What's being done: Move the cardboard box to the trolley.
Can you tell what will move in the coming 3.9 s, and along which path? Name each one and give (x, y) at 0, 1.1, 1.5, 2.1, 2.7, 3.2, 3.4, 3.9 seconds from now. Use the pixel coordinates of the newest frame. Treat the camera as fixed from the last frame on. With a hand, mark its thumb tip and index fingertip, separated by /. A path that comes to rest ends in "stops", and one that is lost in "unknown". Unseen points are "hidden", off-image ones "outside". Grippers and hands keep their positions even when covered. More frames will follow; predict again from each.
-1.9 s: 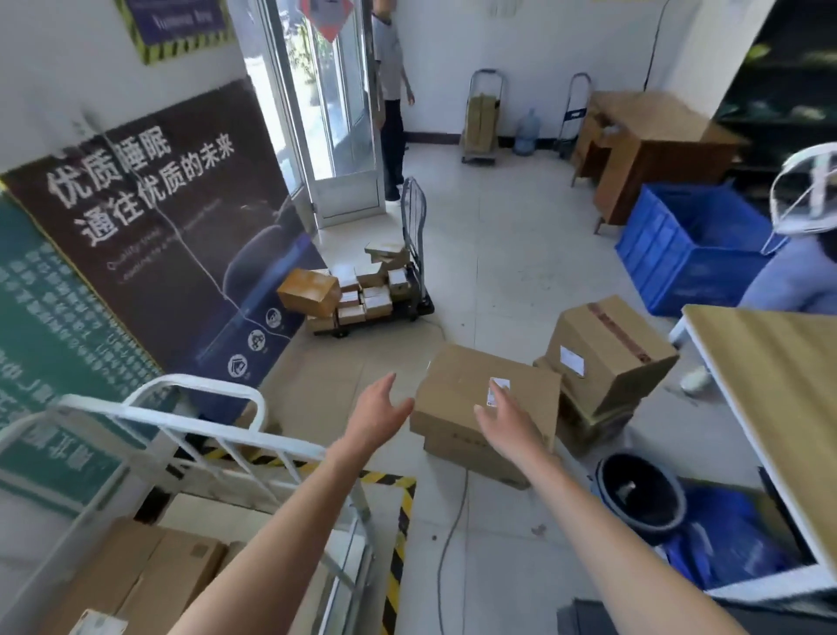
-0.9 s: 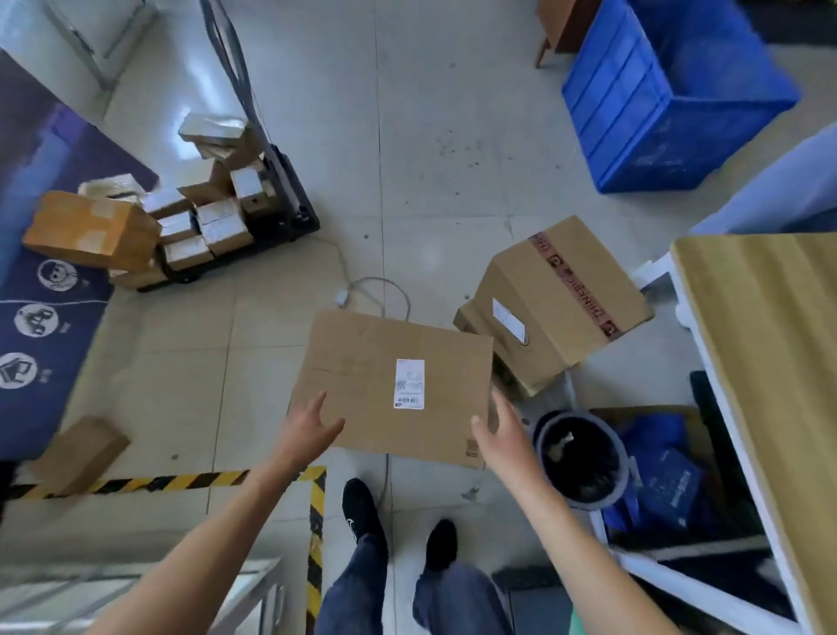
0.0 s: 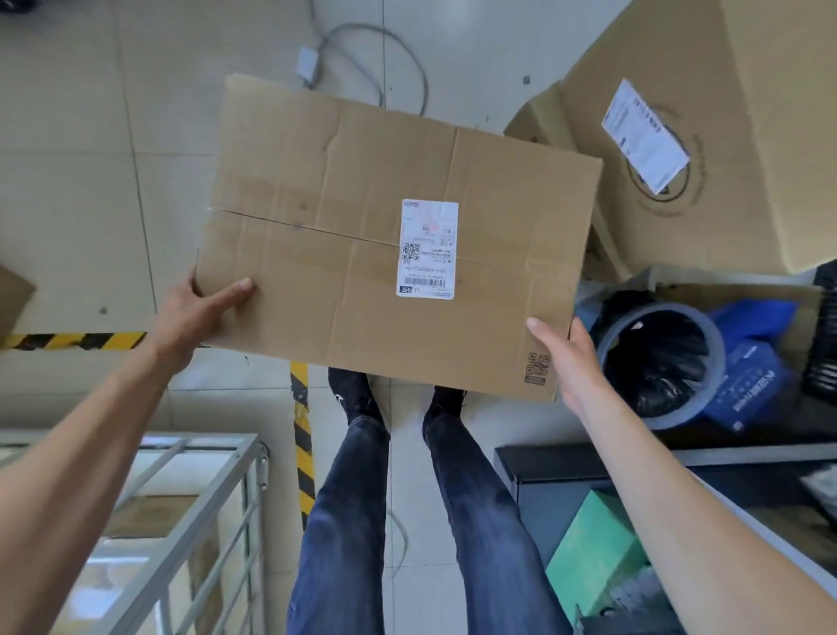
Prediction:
large flat cardboard box with white label: (399, 238) hidden hidden hidden outside outside outside outside

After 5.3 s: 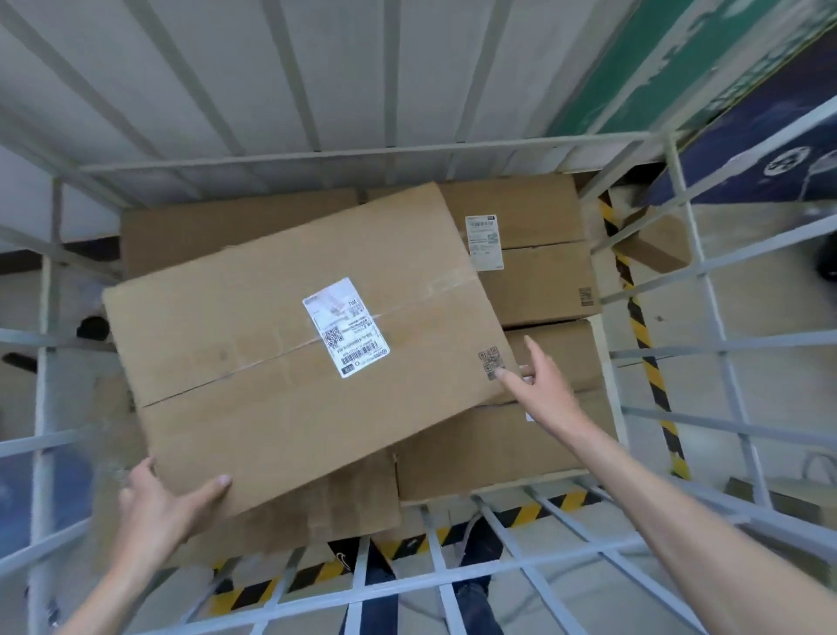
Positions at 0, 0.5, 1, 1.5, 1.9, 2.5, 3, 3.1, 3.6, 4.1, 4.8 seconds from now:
large flat cardboard box with white label: (307, 347) (522, 414) (546, 413) (520, 415) (544, 418) stops
cardboard box with green print and red 40: (791, 517) (791, 517) (791, 517) (791, 517) (791, 517) (791, 517) (791, 517) (791, 517) (791, 517) (786, 552) outside
left hand: (234, 475)/(158, 468) (440, 465)/(391, 442) (459, 470)/(429, 459) (434, 470)/(403, 446) (799, 547)/(750, 442) unknown
right hand: (495, 370)/(524, 335) (653, 427)/(672, 436) (668, 436)/(686, 431) (664, 446)/(663, 414) outside unknown

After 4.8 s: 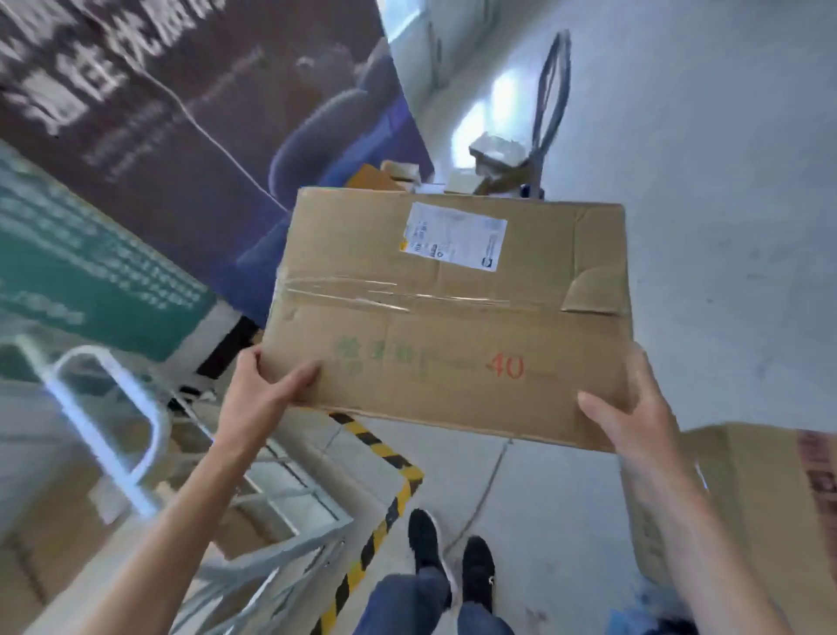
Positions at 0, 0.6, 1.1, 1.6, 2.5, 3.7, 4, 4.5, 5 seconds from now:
cardboard box with green print and red 40: (451, 314) outside outside outside outside outside outside outside outside
left hand: (319, 364)/(280, 351) outside unknown
right hand: (578, 397)/(611, 336) outside outside outside outside outside outside outside outside

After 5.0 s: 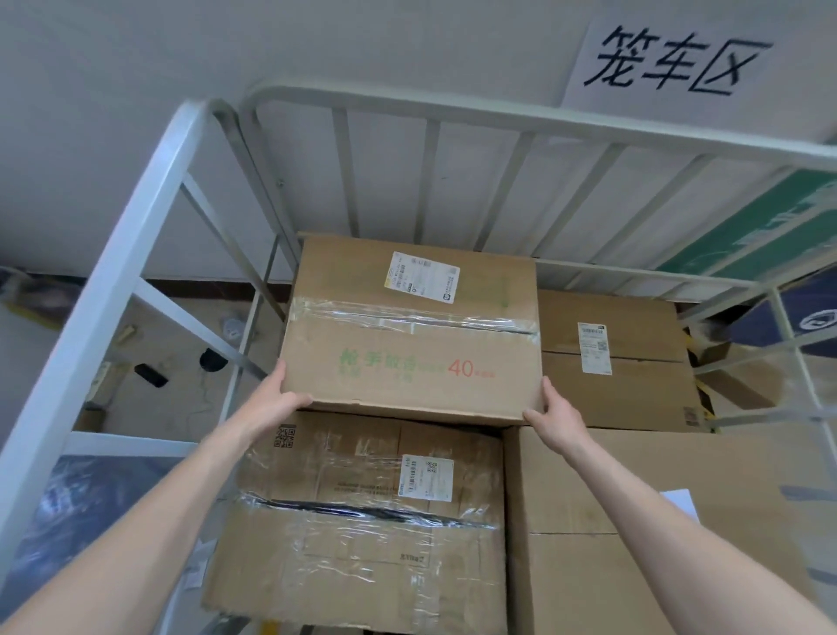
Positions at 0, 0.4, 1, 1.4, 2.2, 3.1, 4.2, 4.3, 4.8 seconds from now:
cardboard box with green print and red 40: (413, 330) (433, 324) stops
left hand: (311, 396)/(280, 359) (344, 472)/(317, 428) outside unknown
right hand: (527, 410)/(548, 377) (576, 496)/(585, 455) unknown

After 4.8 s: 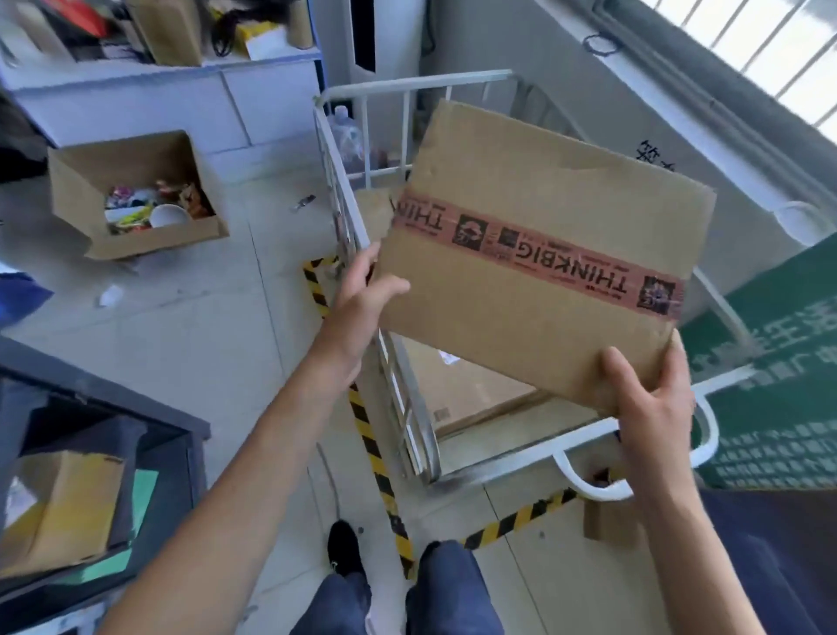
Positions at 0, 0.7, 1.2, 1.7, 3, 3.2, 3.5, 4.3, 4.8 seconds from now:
cardboard box with red THINKBIG tape: (539, 255) (495, 325) (485, 331) stops
350 BOOST shoe box: outside outside outside outside outside outside outside (549, 268) (509, 344)
left hand: (405, 277)/(403, 243) (468, 341)/(430, 338) (424, 335)/(401, 334) outside outside outside outside (475, 323)/(435, 284) (330, 495)/(297, 471)
right hand: (614, 349)/(649, 310) (544, 351)/(554, 339) (524, 347)/(528, 323) (229, 588)/(209, 552) outside outside (225, 616)/(189, 580) (610, 317)/(630, 293) (426, 441)/(417, 381)

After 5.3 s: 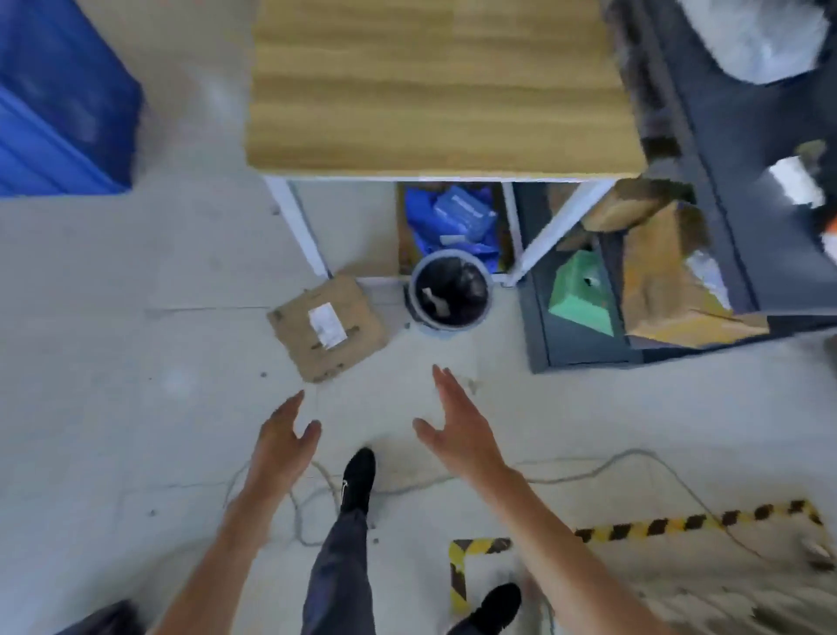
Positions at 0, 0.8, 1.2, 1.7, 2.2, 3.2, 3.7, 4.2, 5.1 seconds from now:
small SF cardboard box with labels and QR code: (327, 327) (327, 325) (334, 345) (477, 442) outside outside stops
left hand: (314, 426)/(299, 396) (314, 371)/(283, 353) (324, 378)/(283, 355) (454, 490)/(406, 412) outside outside outside outside unknown
right hand: (417, 419)/(436, 364) (350, 333)/(366, 304) (355, 368)/(375, 335) (508, 501)/(564, 457) outside unknown

